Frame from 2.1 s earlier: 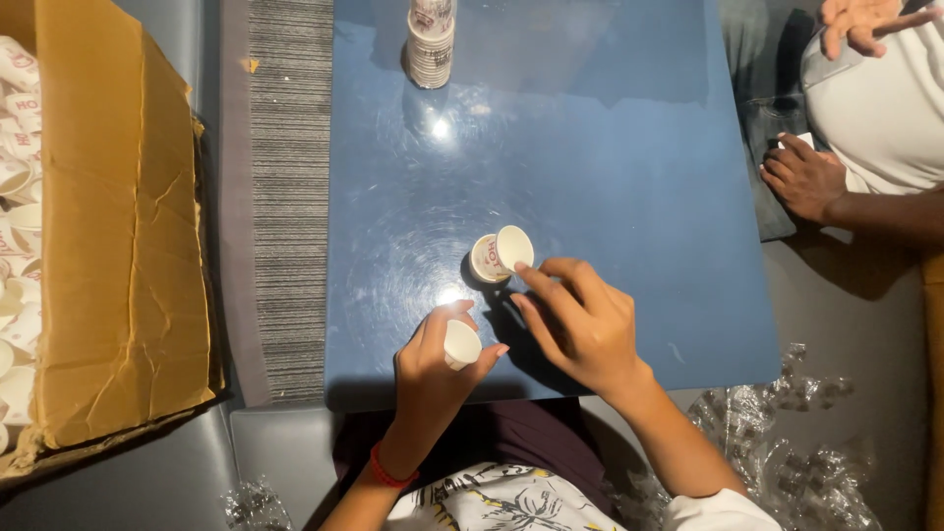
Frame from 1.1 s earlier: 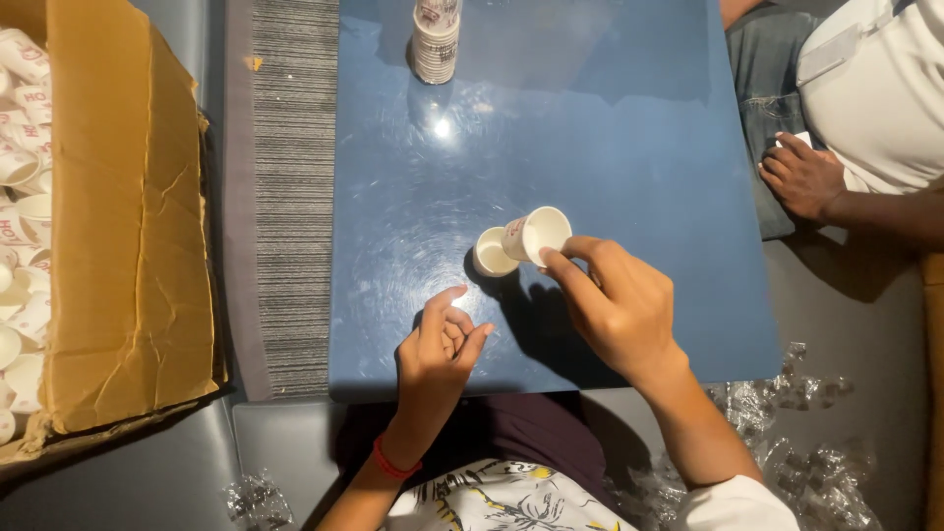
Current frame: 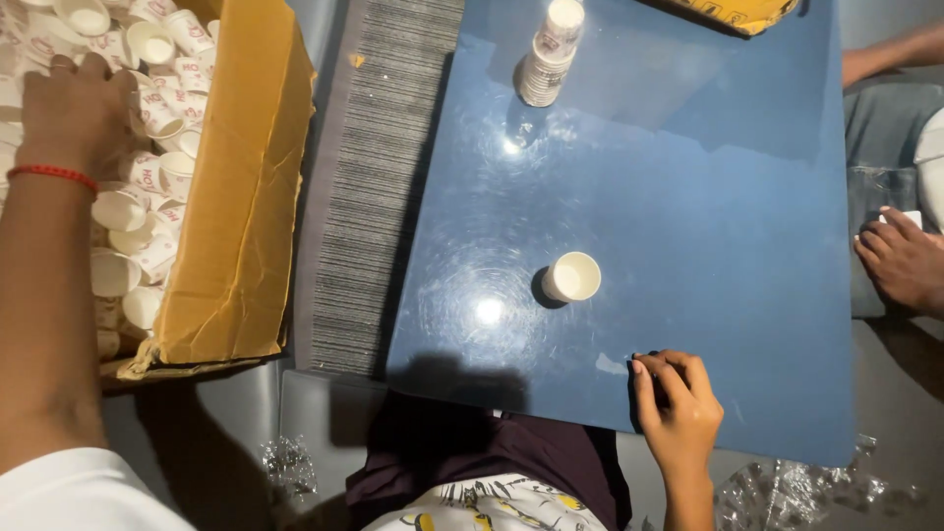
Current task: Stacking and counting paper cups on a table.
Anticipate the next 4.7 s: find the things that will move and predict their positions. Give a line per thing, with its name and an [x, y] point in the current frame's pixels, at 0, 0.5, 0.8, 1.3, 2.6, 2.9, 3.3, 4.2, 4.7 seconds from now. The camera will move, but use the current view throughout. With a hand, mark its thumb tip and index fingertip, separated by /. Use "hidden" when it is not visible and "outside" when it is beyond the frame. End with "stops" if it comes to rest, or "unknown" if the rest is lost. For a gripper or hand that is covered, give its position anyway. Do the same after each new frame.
nested white paper cups: hidden hidden [483, 352] [545, 376] [525, 359] [516, 368] [527, 365] [538, 363] [611, 278]
white paper cup with red print: hidden hidden hidden hidden hidden [565, 346] [631, 285] [606, 276] [606, 276]
right hand: [639, 364]/[642, 357] [648, 360]/[651, 355] [591, 393]/[592, 375] [572, 401]/[574, 393] [546, 391]/[544, 372] [578, 381]/[575, 367] [637, 313]/[636, 299] [546, 392]/[549, 373] [631, 314]/[622, 292]

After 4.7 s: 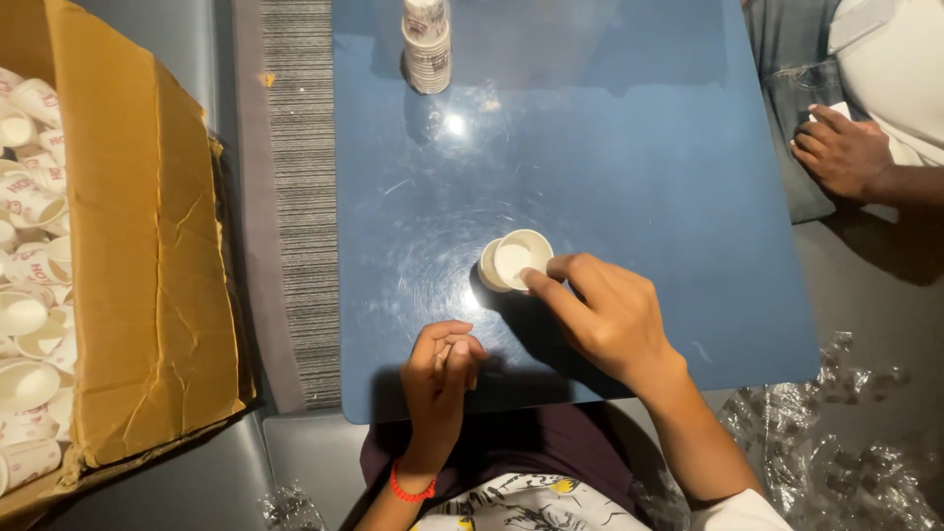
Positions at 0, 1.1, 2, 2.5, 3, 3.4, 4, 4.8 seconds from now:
nested white paper cups: [521, 260] [495, 272] [495, 272] [495, 272] [495, 272] [495, 272] hidden hidden
white paper cup with red print: hidden hidden hidden [314, 353] [558, 327] [532, 262] [505, 270] [505, 270]
white paper cup with red print: hidden hidden hidden [281, 425] [432, 400] [441, 381] [455, 390] [454, 359]
left hand: [462, 343]/[473, 332] outside outside [259, 360]/[294, 320] [416, 334]/[442, 337] [442, 341]/[416, 312] [421, 357]/[430, 308] [431, 343]/[465, 333]
right hand: [549, 291]/[530, 273] [569, 324]/[567, 310] [570, 320]/[567, 309] [545, 344]/[545, 334] [558, 350]/[557, 335] [540, 289]/[545, 276] [489, 391]/[474, 369] [612, 289]/[615, 284]

